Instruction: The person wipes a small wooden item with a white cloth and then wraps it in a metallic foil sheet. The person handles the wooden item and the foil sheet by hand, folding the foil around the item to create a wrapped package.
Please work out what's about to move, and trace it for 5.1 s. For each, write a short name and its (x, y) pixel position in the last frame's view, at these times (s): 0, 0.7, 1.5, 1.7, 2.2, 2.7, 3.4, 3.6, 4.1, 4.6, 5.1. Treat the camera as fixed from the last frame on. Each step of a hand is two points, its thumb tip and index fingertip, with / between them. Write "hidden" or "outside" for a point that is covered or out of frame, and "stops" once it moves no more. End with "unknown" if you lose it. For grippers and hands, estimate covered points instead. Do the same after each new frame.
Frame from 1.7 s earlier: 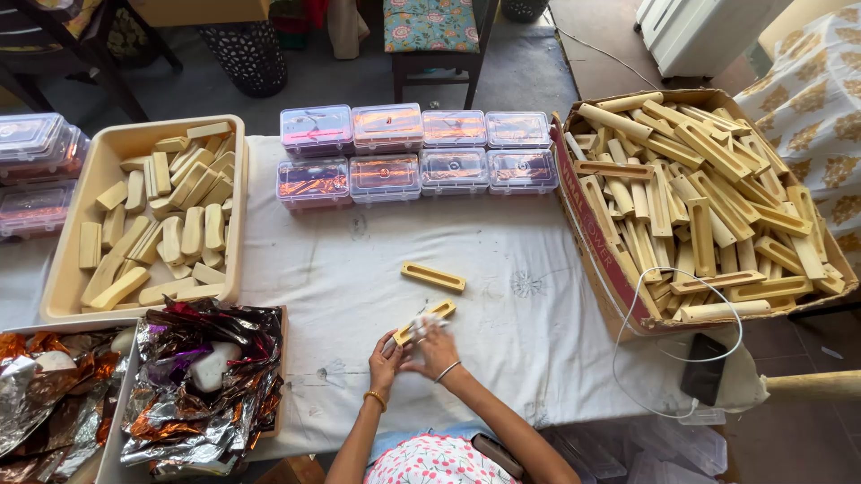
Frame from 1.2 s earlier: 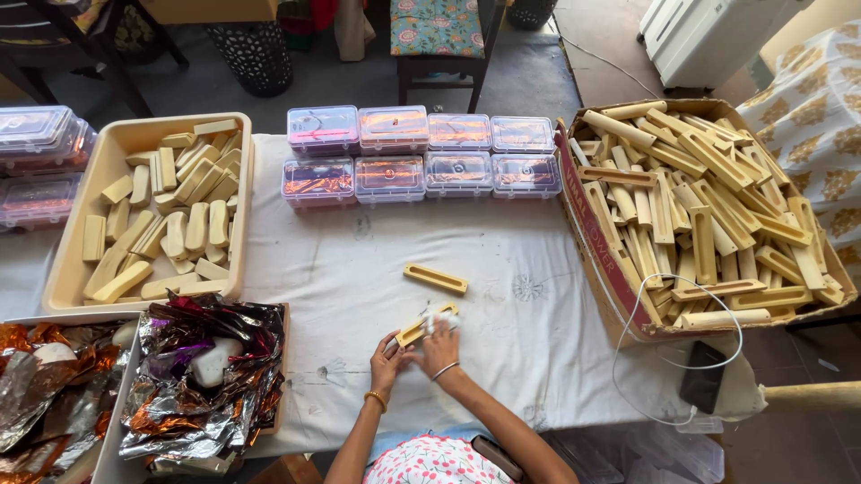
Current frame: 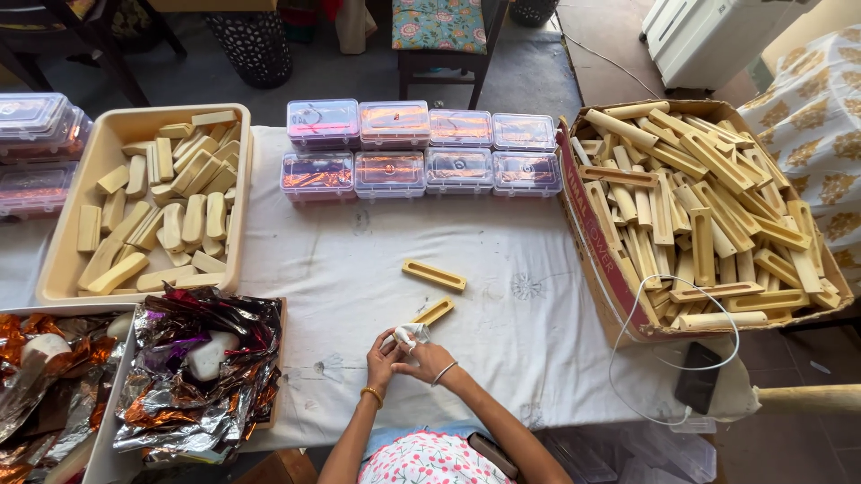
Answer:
grooved wooden holder: (422, 323) (422, 318) (422, 320) (419, 324) (419, 322) (407, 310) (415, 305) (424, 304) (427, 330) (447, 343) (439, 345)
white cloth: (409, 336) (417, 321) (429, 314) (443, 317) (438, 309) (454, 314) (444, 313) (413, 318) (435, 311) (476, 316) (477, 313)
left hand: (402, 342)/(397, 326) (399, 339)/(395, 322) (398, 341)/(394, 324) (400, 342)/(396, 325) (399, 341)/(396, 327) (390, 336)/(394, 334) (400, 334)/(407, 325) (407, 344)/(405, 331) (418, 347)/(417, 334) (427, 357)/(435, 354) (422, 360)/(422, 351)
right hand: (395, 370)/(399, 342) (404, 349)/(409, 324) (433, 325)/(429, 315) (448, 316)/(449, 320) (439, 315)/(444, 313) (476, 304)/(468, 303) (461, 304)/(459, 307) (442, 310)/(437, 314) (421, 323)/(462, 303) (468, 302)/(462, 312) (471, 304)/(469, 306)

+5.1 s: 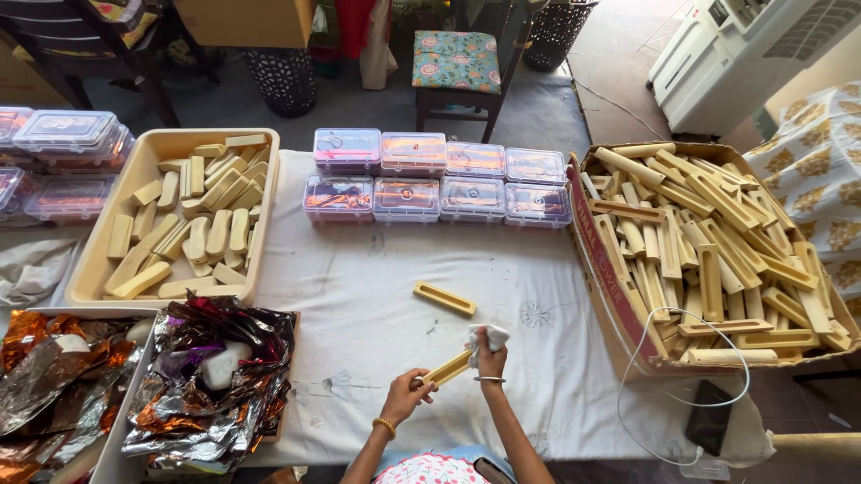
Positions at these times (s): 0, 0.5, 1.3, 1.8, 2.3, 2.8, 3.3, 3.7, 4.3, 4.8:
grooved wooden holder: (449, 368) (463, 369) (443, 330) (427, 363) (416, 374) (397, 367) (402, 345) (349, 309) (351, 316) (351, 316)
grooved wooden holder: (444, 298) (444, 298) (444, 298) (444, 298) (444, 298) (444, 298) (444, 298) (443, 295) (425, 343) (437, 342)
white cloth: (488, 339) (497, 347) (438, 346) (424, 368) (412, 375) (416, 366) (446, 301) (429, 302) (437, 343) (489, 333)
left hand: (432, 383)/(432, 373) (437, 375)/(446, 384) (414, 361)/(403, 351) (423, 365)/(422, 353) (392, 357)/(396, 355) (367, 358)/(369, 358) (379, 362)/(388, 361) (343, 336)/(331, 329) (440, 381)/(416, 340) (430, 370)/(420, 347)
right hand: (483, 329)/(481, 331) (516, 335)/(492, 336) (431, 349)/(429, 352) (415, 379)/(422, 362) (414, 391)/(421, 382) (420, 378)/(426, 360) (457, 305)/(459, 295) (439, 309)/(444, 295) (444, 336)/(443, 339) (518, 330)/(497, 321)

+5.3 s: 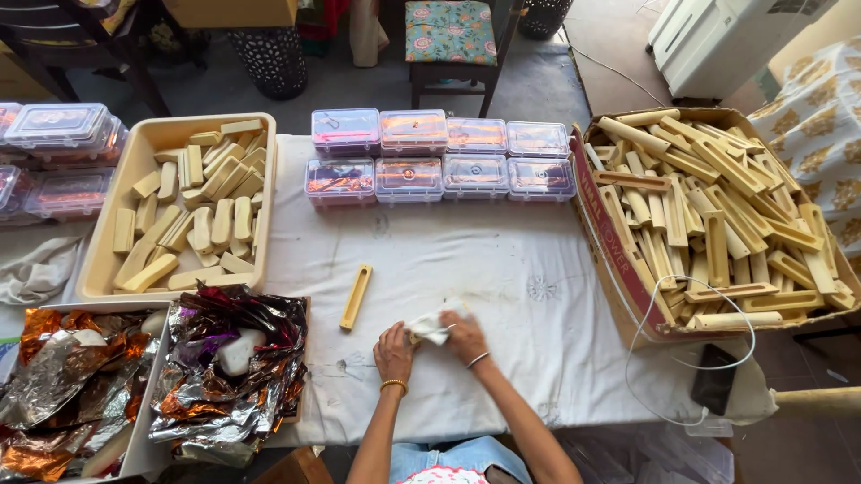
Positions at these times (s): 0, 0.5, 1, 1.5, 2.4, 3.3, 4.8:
white cloth: (433, 325) (425, 337) (428, 339) (450, 322) (445, 320) (428, 329) (443, 326)
right hand: (448, 333)/(440, 317) (420, 356)/(416, 336) (409, 367)/(419, 335) (436, 331)/(443, 322) (437, 325)/(442, 318) (410, 363)/(420, 330) (442, 333)/(442, 325)

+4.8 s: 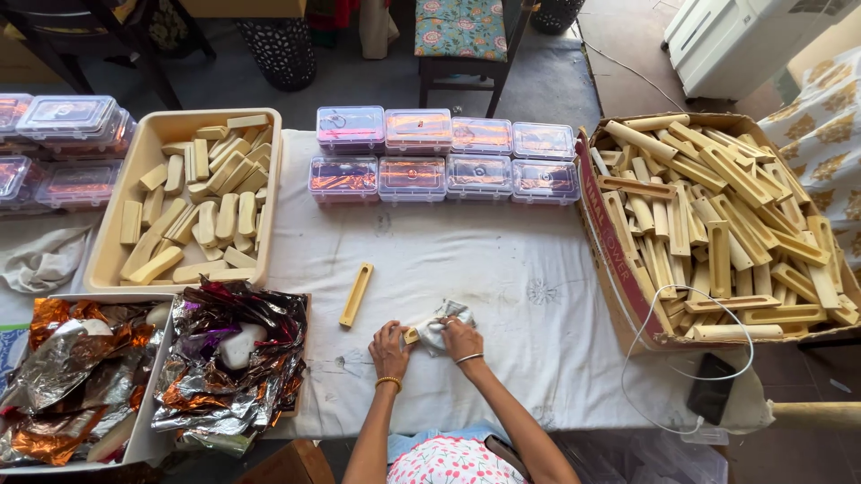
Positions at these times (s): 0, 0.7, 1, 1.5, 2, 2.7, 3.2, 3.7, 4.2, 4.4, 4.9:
grooved wooden holder: (425, 329) (425, 327) (420, 331) (442, 313) (442, 311) (446, 315) (444, 317) (443, 316) (440, 314) (435, 312) (442, 312)
left hand: (413, 346)/(406, 329) (415, 346)/(406, 331) (422, 337)/(418, 318) (435, 316)/(438, 300) (443, 310)/(445, 300) (446, 318)/(444, 304) (444, 316)/(444, 305) (441, 313)/(440, 302) (438, 313)/(438, 302) (427, 307)/(429, 297) (448, 305)/(438, 306)
right hand: (442, 330)/(441, 322) (438, 333)/(442, 326) (440, 325)/(442, 323) (454, 321)/(455, 307) (448, 313)/(446, 295) (446, 316)/(447, 301) (449, 327)/(446, 315) (450, 327)/(445, 317) (442, 315)/(445, 301) (444, 328)/(445, 315) (446, 313)/(446, 303)

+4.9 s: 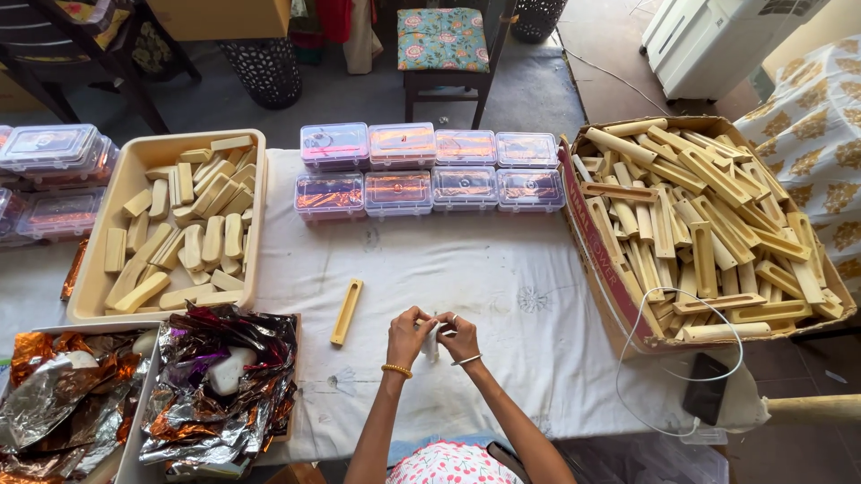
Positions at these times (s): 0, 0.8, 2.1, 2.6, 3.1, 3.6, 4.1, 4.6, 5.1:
grooved wooden holder: (429, 327) (428, 333) (410, 331) (412, 332) (423, 335) (422, 326) stops
left hand: (435, 320)/(425, 321) (425, 328)/(422, 302) (420, 336)/(412, 331) (413, 330)/(413, 318) (429, 326)/(425, 322) (429, 325)/(419, 315) (420, 330)/(417, 315) (423, 329)/(422, 313) (422, 326)/(422, 310)
right hand: (434, 327)/(434, 317) (418, 350)/(424, 326) (423, 325)/(418, 319) (412, 343)/(414, 331) (420, 359)/(427, 350) (427, 338)/(436, 325) (425, 332)/(430, 321) (423, 335)/(428, 323) (425, 342)/(429, 329)

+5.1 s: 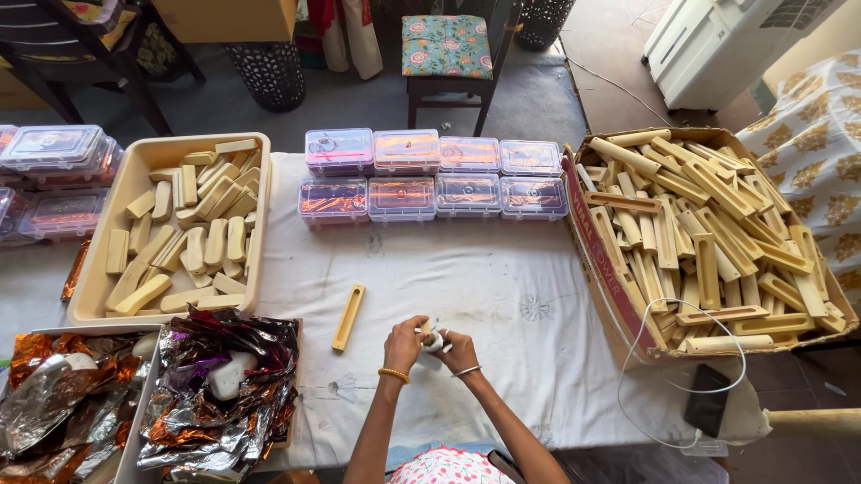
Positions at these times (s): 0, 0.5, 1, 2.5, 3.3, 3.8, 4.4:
left hand: (426, 334)/(426, 318) (413, 332)/(410, 310) (417, 328)/(420, 311) (419, 327)/(426, 320) (434, 329)/(431, 322) (423, 340)/(428, 310) (414, 333)/(417, 322)

